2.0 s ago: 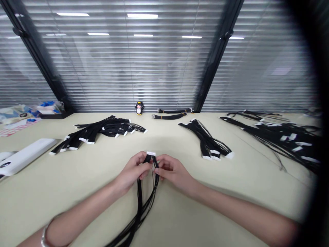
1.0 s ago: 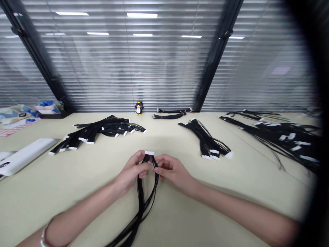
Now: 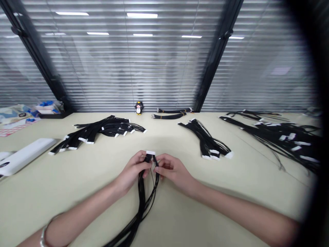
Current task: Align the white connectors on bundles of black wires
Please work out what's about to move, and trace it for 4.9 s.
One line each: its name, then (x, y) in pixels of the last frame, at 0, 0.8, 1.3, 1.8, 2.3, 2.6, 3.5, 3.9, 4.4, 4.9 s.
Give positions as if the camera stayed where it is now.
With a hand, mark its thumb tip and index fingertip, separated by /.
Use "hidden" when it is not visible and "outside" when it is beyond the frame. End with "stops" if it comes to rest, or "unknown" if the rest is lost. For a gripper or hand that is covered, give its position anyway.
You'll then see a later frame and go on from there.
black wire bundle with white connectors: (141, 211) (142, 211) (141, 211) (142, 212) (145, 212) (143, 212) (141, 211) (156, 209) (151, 212) (147, 211)

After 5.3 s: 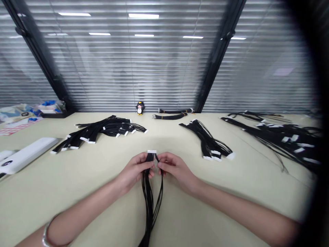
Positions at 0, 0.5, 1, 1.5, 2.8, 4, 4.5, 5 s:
black wire bundle with white connectors: (150, 209) (137, 208) (140, 209) (141, 211) (139, 214) (139, 225) (142, 223) (141, 223)
left hand: (155, 162)/(155, 161) (151, 159)/(151, 155) (152, 161)/(151, 155) (155, 166)/(151, 159) (151, 160)/(152, 154) (151, 166)/(153, 155) (152, 165)/(151, 153) (155, 163)/(152, 156)
right hand: (161, 164)/(157, 160) (165, 157)/(163, 152) (163, 159)/(161, 154) (157, 169)/(158, 162) (164, 159)/(164, 154) (165, 159)/(164, 154) (165, 160)/(164, 154) (161, 165)/(161, 159)

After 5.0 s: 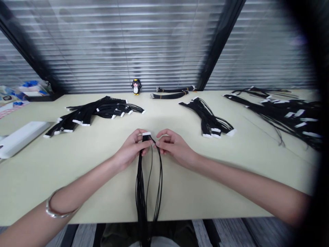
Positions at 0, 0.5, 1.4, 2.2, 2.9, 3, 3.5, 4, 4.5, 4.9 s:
black wire bundle with white connectors: (140, 196) (139, 195) (137, 194) (140, 194) (138, 193) (138, 192) (138, 193) (148, 190) (147, 190) (140, 191)
right hand: (159, 144)/(159, 138) (158, 145)/(158, 140) (158, 146)/(156, 140) (158, 144)/(157, 138) (157, 144)/(156, 149) (157, 144)/(156, 149) (157, 144)/(157, 150) (162, 138)/(161, 143) (159, 140)/(159, 146) (157, 146)/(158, 153)

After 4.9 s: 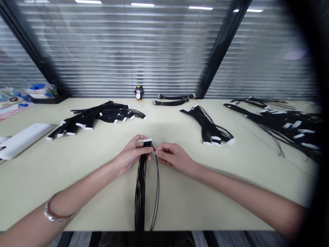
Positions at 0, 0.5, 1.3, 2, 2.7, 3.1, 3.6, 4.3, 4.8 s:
black wire bundle with white connectors: (140, 198) (139, 198) (139, 193) (162, 167) (135, 141) (144, 131) (145, 133) (143, 137) (148, 135)
left hand: (153, 149)/(149, 141) (153, 151)/(150, 142) (150, 141)/(147, 137) (139, 133)/(138, 133) (109, 117)/(109, 115) (115, 121)/(116, 120) (116, 123)/(115, 125) (117, 126)/(114, 119) (119, 122)/(115, 114)
right hand: (158, 152)/(159, 159) (162, 146)/(163, 152) (158, 151)/(153, 152) (157, 155)/(152, 165) (159, 153)/(152, 160) (170, 139)/(169, 140) (175, 135)/(170, 134) (169, 146)/(163, 140) (176, 135)/(169, 141)

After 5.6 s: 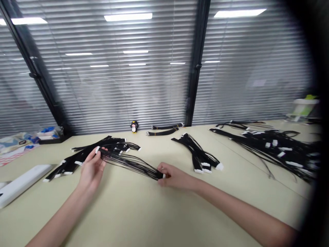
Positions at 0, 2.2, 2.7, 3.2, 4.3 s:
black wire bundle with white connectors: (131, 163) (189, 146) stops
black wire bundle with white connectors: hidden hidden (90, 148) hidden (152, 174)
left hand: (101, 152)/(100, 147) (117, 161)/(117, 158) (92, 154)/(91, 148) unknown
right hand: (160, 182)/(161, 175) (182, 155)/(175, 144) (165, 174)/(156, 170) (160, 177)/(153, 176) (156, 183)/(153, 167)

